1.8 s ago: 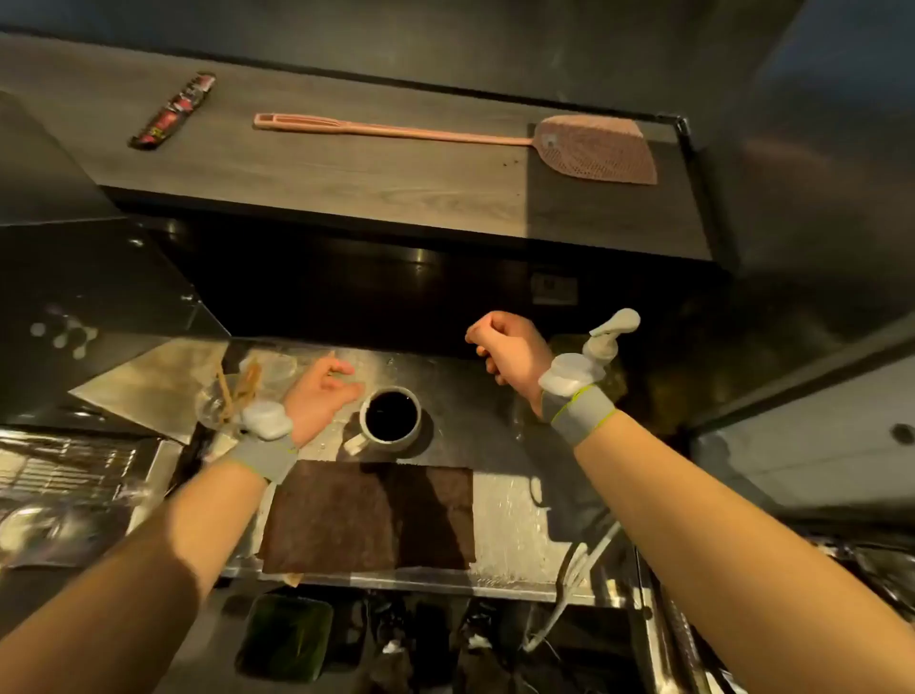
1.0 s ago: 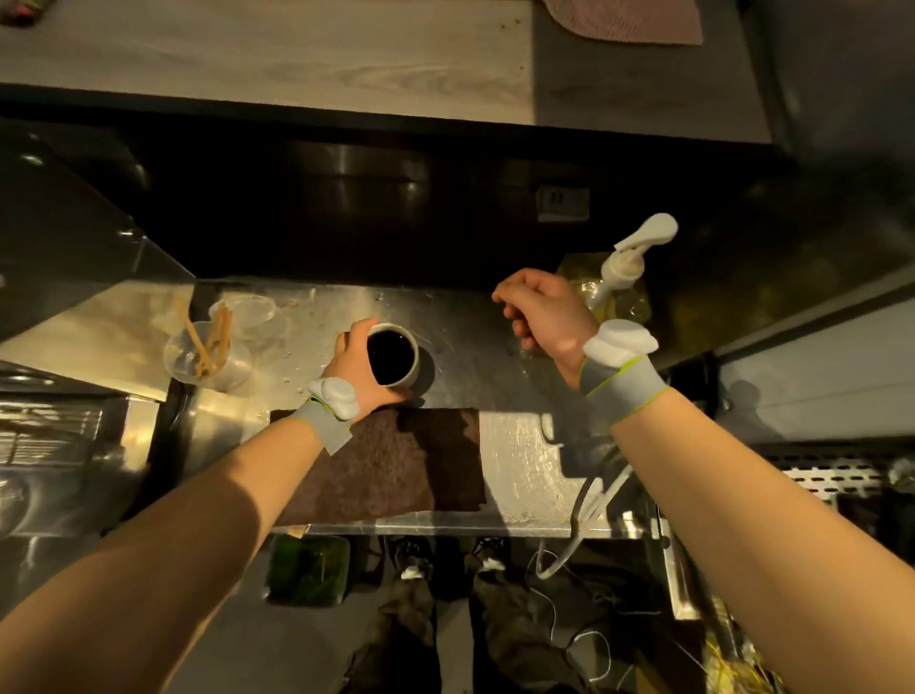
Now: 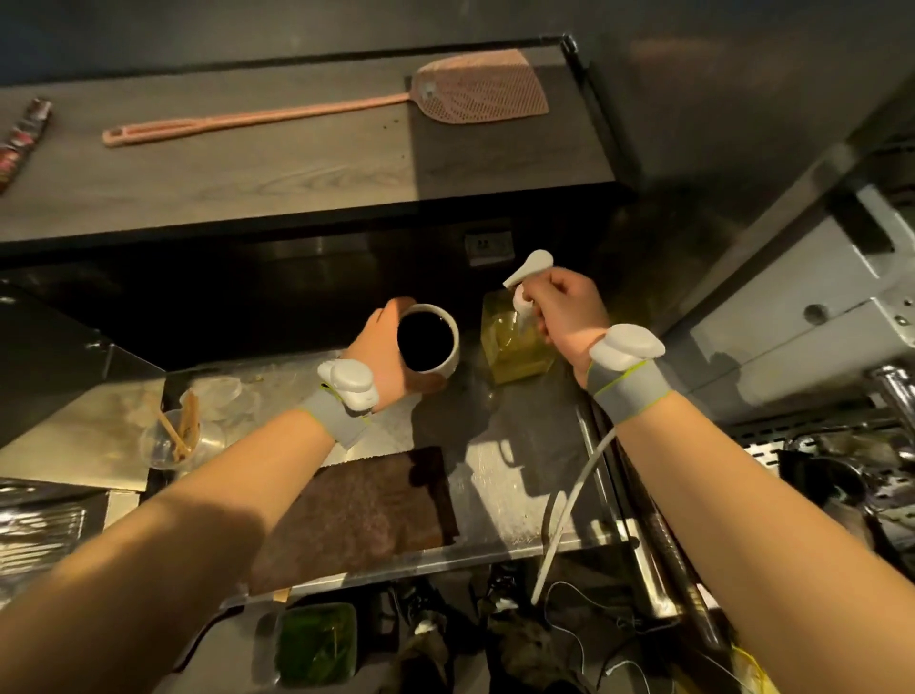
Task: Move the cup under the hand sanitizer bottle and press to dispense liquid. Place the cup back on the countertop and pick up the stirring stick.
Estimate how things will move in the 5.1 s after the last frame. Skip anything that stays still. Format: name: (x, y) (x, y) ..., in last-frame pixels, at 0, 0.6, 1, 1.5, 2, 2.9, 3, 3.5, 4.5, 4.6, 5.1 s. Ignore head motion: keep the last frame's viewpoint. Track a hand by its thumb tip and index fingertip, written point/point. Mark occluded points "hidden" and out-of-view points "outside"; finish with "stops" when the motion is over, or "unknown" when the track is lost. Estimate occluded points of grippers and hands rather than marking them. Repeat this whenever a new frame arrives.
white mug of dark liquid: (427, 342) (485, 317) (495, 308) (494, 304) (466, 325) (358, 407) (360, 410) (357, 411) (332, 430) stops
left hand: (450, 382)/(419, 306) (505, 359)/(472, 284) (510, 352)/(481, 277) (512, 346)/(477, 272) (489, 366)/(452, 290) (382, 438)/(340, 381) (380, 443)/(340, 385) (389, 445)/(339, 386) (154, 474)/(158, 473) (154, 480)/(158, 476) (138, 478)/(162, 488)
right hand: (528, 285)/(527, 303) (529, 241)/(530, 274) (531, 238)/(526, 268) (528, 245)/(523, 273) (556, 282)/(541, 308) (430, 374)/(428, 379) (432, 379)/(428, 383) (423, 382)/(419, 387) (197, 399)/(213, 397) (187, 403)/(210, 387) (173, 413)/(203, 394)

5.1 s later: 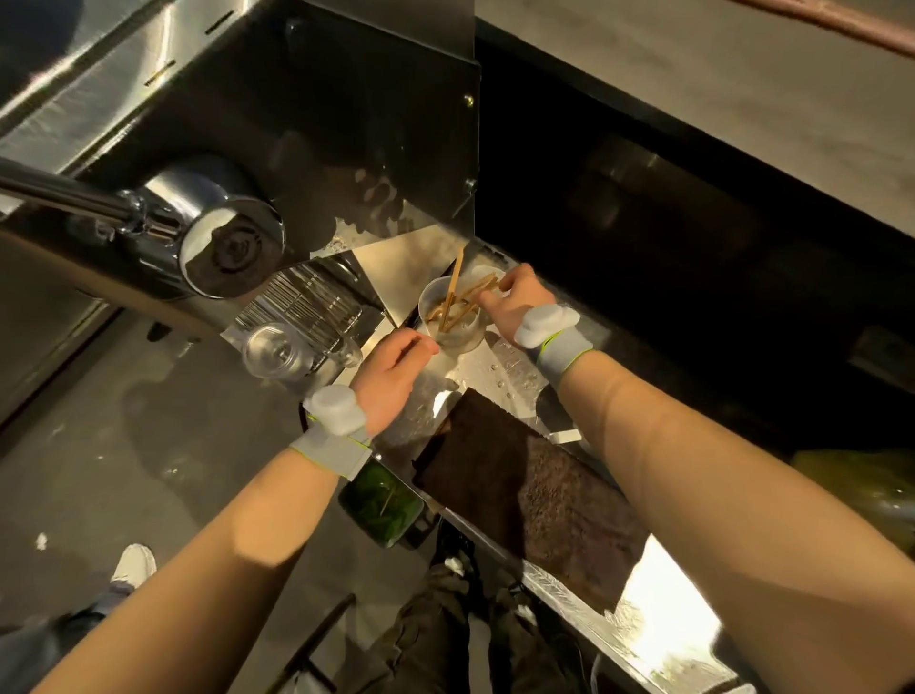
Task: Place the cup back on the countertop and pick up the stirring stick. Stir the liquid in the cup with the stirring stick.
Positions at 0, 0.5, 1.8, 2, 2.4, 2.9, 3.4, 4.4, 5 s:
wooden stirring stick: (470, 293) (473, 301) (508, 293) (558, 303) (668, 388) (626, 430) (629, 429) (635, 425) (549, 441)
left hand: (434, 341)/(436, 359) (427, 342)/(422, 364) (456, 325)/(460, 351) (500, 320)/(494, 348) (583, 330)/(573, 355) (596, 342)/(587, 366) (569, 351)/(565, 376) (541, 371)/(530, 385) (429, 438)/(432, 447)
right hand: (477, 292)/(503, 289) (495, 284)/(496, 286) (536, 258)/(540, 274) (607, 266)/(605, 282) (705, 376)/(703, 372) (645, 415)/(649, 411) (615, 417)/(620, 420) (670, 410)/(681, 412) (582, 408)/(591, 407)

